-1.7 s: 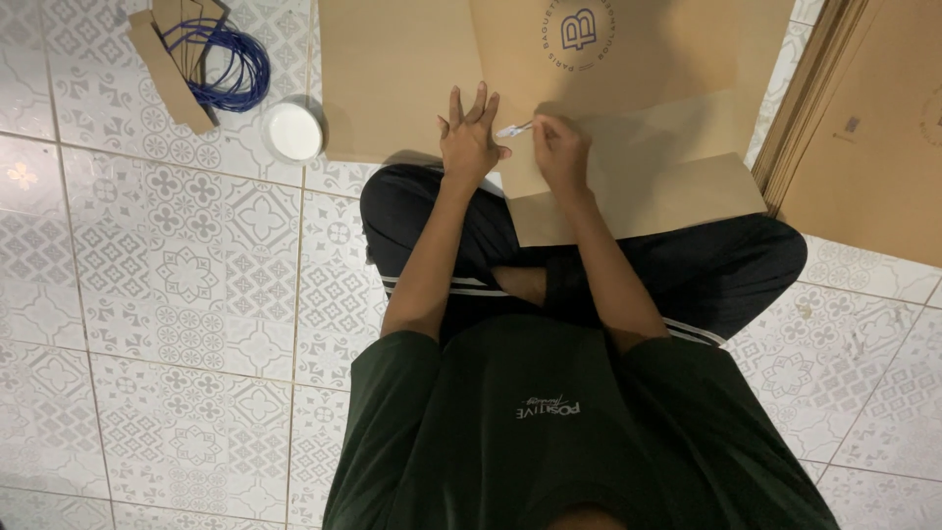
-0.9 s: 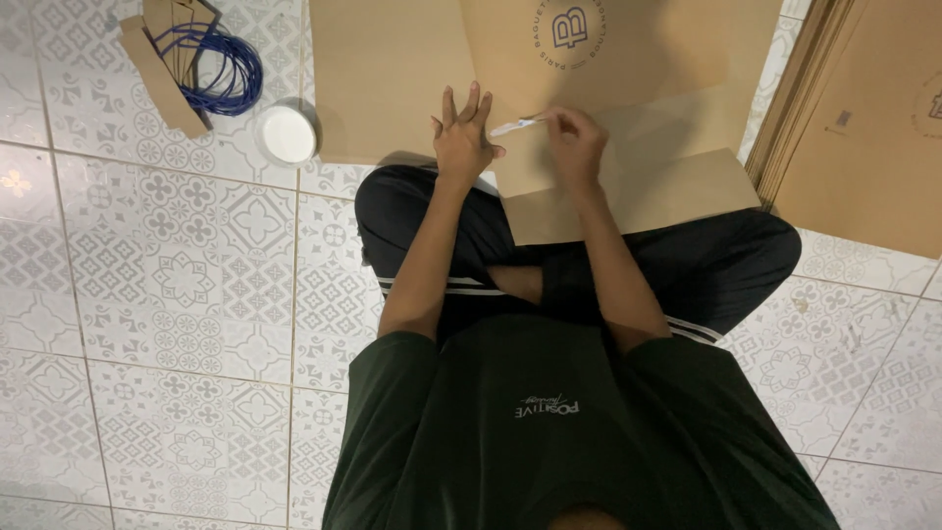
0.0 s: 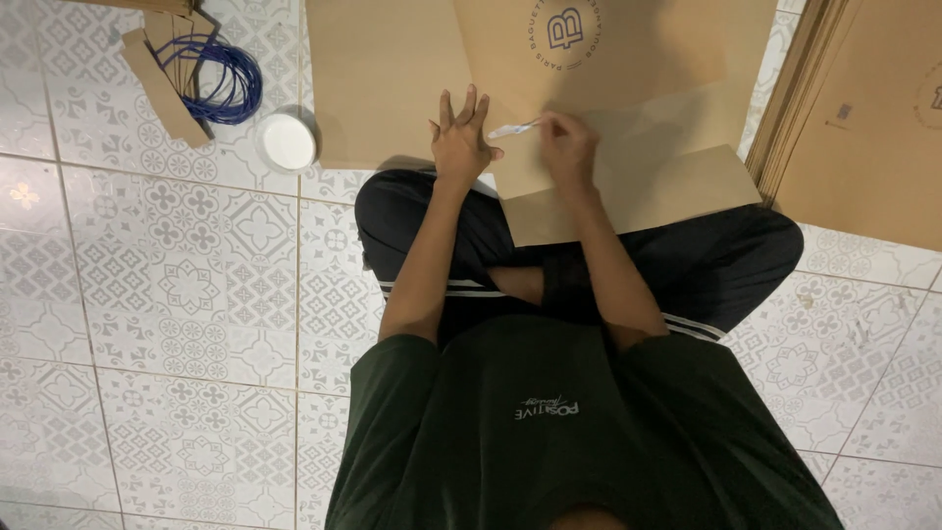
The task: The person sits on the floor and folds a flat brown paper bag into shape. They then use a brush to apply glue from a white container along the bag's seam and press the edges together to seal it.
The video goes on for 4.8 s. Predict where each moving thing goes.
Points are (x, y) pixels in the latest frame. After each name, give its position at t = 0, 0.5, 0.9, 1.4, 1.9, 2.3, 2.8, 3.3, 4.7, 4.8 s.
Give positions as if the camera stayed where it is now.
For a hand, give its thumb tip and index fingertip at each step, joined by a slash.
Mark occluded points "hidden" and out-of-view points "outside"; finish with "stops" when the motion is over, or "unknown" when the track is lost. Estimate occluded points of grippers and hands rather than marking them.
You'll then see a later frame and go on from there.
small glue brush: (536, 122) (517, 123) (580, 113) (581, 115) (563, 112) (621, 99) (591, 104) (581, 109) (620, 100) (599, 104)
right hand: (546, 117)/(540, 117) (524, 116)/(523, 112) (594, 106)/(589, 103) (595, 112)/(590, 105) (577, 107)/(568, 107) (639, 90)/(634, 89) (608, 92)/(603, 97) (597, 102)/(594, 99) (636, 99)/(635, 96) (612, 102)/(610, 99)

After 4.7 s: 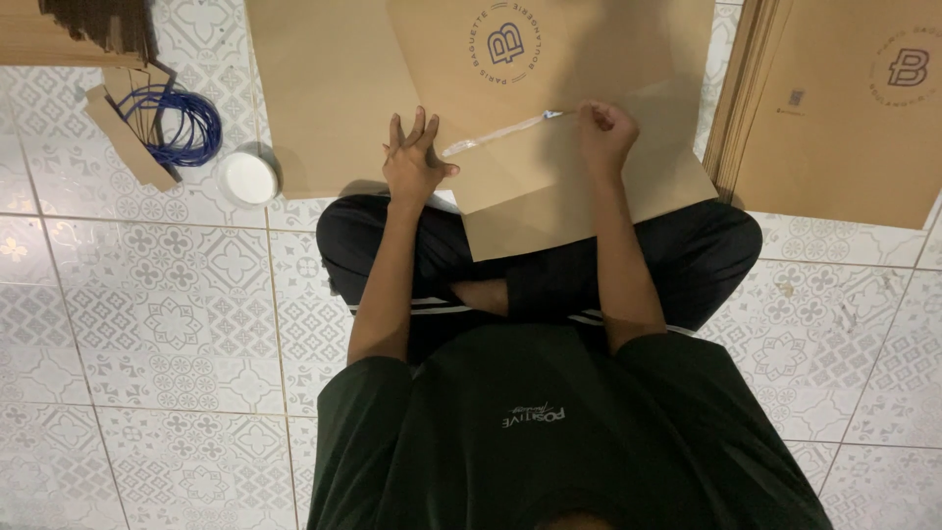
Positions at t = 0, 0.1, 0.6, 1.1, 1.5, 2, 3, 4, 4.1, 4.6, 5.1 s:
small glue brush: (570, 110) (549, 115) (598, 97) (576, 99) (573, 105) (593, 96) (570, 105) (591, 99) (573, 102) (579, 103) (598, 101)
right hand: (585, 108)/(584, 104) (562, 113)/(560, 110) (620, 87)/(617, 91) (589, 91)/(590, 86) (585, 95)/(591, 87) (610, 86)/(613, 82) (583, 97)/(582, 89) (602, 93)/(606, 83) (584, 97)/(582, 89) (592, 97)/(597, 85) (612, 96)/(614, 81)

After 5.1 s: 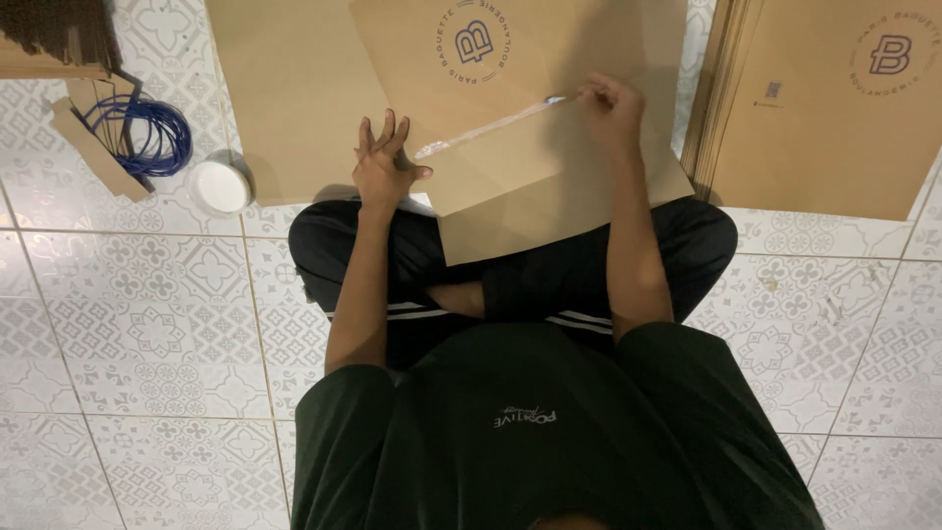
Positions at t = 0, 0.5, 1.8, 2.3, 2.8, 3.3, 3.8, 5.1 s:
small glue brush: (571, 96) (572, 93) (264, 155) (200, 184) (236, 150) (436, 95) (595, 88) (592, 87)
left hand: (431, 167)/(407, 119) (437, 167)/(407, 120) (250, 239)/(230, 228) (269, 213)/(219, 217) (278, 214)/(217, 219) (324, 186)/(306, 165) (459, 173)/(410, 111) (459, 177)/(411, 108)
right hand: (585, 91)/(587, 74) (586, 85)/(592, 70) (268, 151)/(274, 137) (195, 184)/(194, 177) (241, 134)/(244, 126) (453, 82)/(462, 70) (602, 79)/(606, 72) (603, 82)/(602, 78)

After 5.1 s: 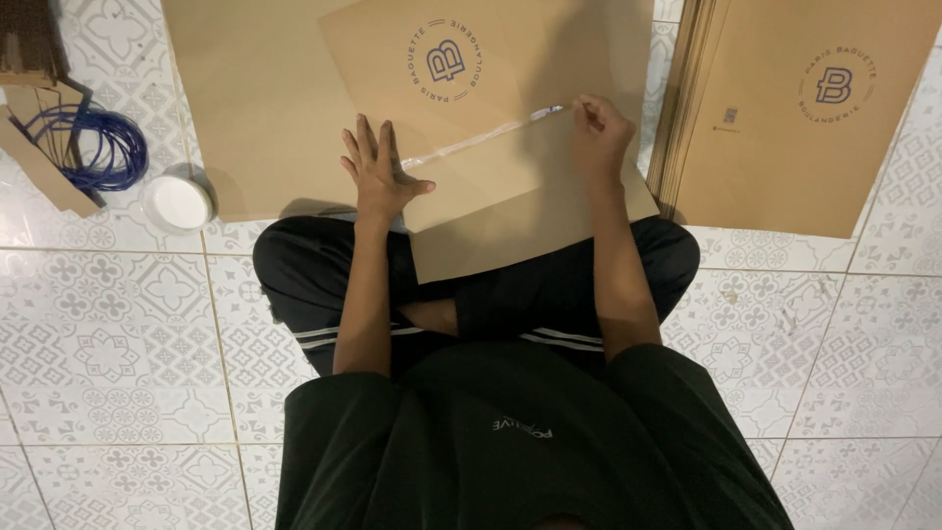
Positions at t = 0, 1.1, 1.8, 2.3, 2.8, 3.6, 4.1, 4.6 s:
small glue brush: (568, 106) (585, 104) (560, 112) (558, 113) (516, 126) (349, 169) (151, 213) (148, 211)
left hand: (437, 191)/(388, 121) (436, 194)/(388, 124) (438, 192)/(388, 124) (436, 195)/(388, 125) (438, 194)/(390, 126) (231, 230)/(193, 224) (214, 229)/(151, 242) (209, 228)/(159, 237)
right hand: (579, 102)/(578, 97) (597, 101)/(596, 98) (566, 107)/(565, 108) (564, 110)/(564, 109) (523, 123)/(525, 120) (360, 162)/(364, 154) (152, 217)/(148, 210) (148, 217)/(145, 211)

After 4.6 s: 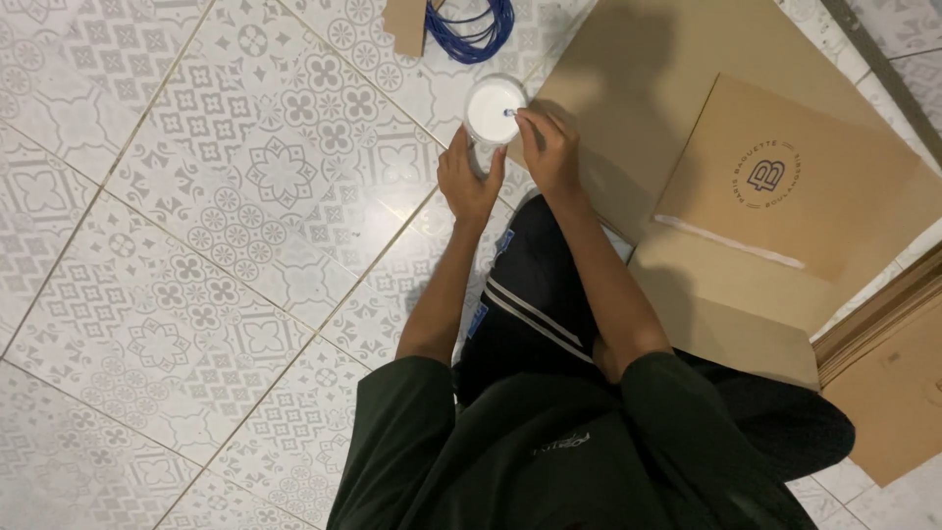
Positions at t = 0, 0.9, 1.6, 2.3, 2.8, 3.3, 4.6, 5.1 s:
small glue brush: (520, 112) (533, 114) (790, 225) (857, 289) (868, 288) (864, 288) (868, 293) (875, 294)
left hand: (503, 149)/(464, 124) (514, 184)/(489, 166) (733, 253)/(743, 226) (741, 283)/(780, 233) stops
right hand: (516, 116)/(516, 109) (538, 116)/(536, 108) (825, 234)/(820, 233) (862, 287)/(860, 283) (871, 291)/(872, 285) (868, 292)/(870, 288) (872, 294)/(868, 294) (878, 297)/(876, 293)

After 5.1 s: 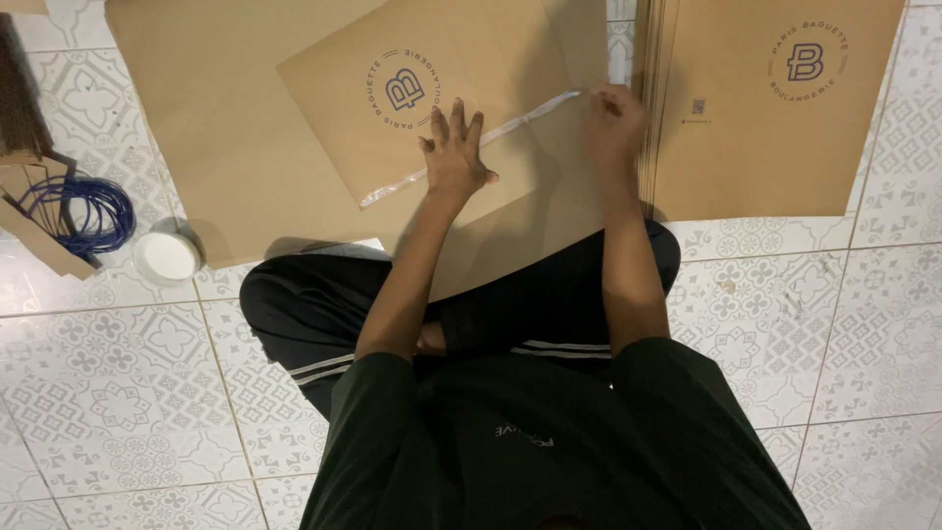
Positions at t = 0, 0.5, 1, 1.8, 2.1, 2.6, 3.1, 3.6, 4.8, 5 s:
small glue brush: (590, 91) (593, 90) (595, 94) (579, 98) (565, 107) (586, 101) (437, 164) (161, 258) (187, 235) (187, 235)
brown paper bag with blue logo: (458, 141) (458, 141) (458, 141) (458, 141) (458, 141) (458, 141) (458, 141) (458, 141) (458, 115) (449, 109)
left hand: (495, 180)/(478, 115) (496, 181)/(477, 116) (497, 182)/(478, 117) (494, 180)/(477, 117) (493, 183)/(478, 118) (489, 181)/(466, 132) (307, 298)/(282, 284) (264, 352)/(246, 346) (390, 200)/(376, 167) (446, 199)/(445, 164)
right hand: (596, 91)/(590, 90) (602, 89)/(594, 88) (609, 91)/(604, 85) (583, 97)/(584, 96) (565, 104)/(564, 109) (600, 103)/(597, 100) (450, 158)/(456, 154) (146, 260)/(154, 252) (469, 173)/(467, 150) (443, 196)/(432, 169)

